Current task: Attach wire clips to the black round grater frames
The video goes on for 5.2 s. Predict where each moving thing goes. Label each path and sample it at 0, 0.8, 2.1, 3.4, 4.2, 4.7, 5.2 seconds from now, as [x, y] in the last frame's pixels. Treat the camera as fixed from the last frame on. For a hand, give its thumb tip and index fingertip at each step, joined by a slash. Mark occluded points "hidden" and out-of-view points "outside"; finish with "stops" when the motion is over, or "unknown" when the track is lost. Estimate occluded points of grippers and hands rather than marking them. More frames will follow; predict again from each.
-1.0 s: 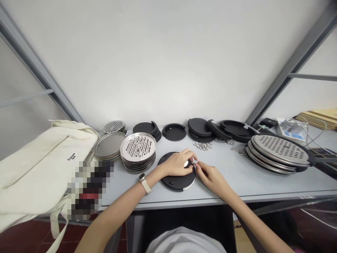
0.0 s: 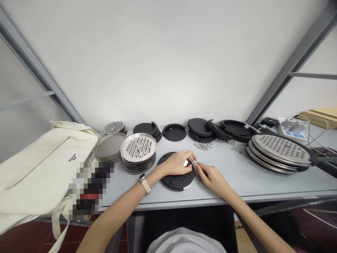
left hand: [191, 166]/[197, 162] [191, 165]/[194, 160] [191, 166]/[196, 161] [192, 166]/[193, 163] [192, 168]/[201, 162] [192, 166]/[192, 157] [191, 169]/[188, 166]

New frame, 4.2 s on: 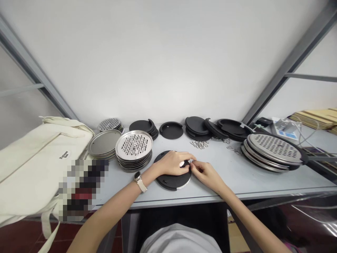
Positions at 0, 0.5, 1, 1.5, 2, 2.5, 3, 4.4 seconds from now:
left hand: [188, 166]/[197, 161] [188, 164]/[188, 155] [187, 167]/[184, 164] [189, 168]/[191, 161] [189, 168]/[188, 165] stops

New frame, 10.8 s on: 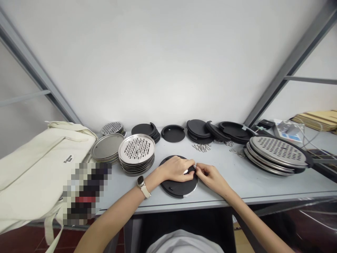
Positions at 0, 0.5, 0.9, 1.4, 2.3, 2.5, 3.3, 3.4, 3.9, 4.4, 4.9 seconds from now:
left hand: [192, 172]/[191, 169] [192, 172]/[191, 169] [190, 169]/[192, 167] [192, 168]/[191, 161] [192, 169]/[191, 165] [192, 168]/[191, 164] [192, 168]/[191, 164] [193, 169]/[193, 159] [193, 168]/[190, 164] stops

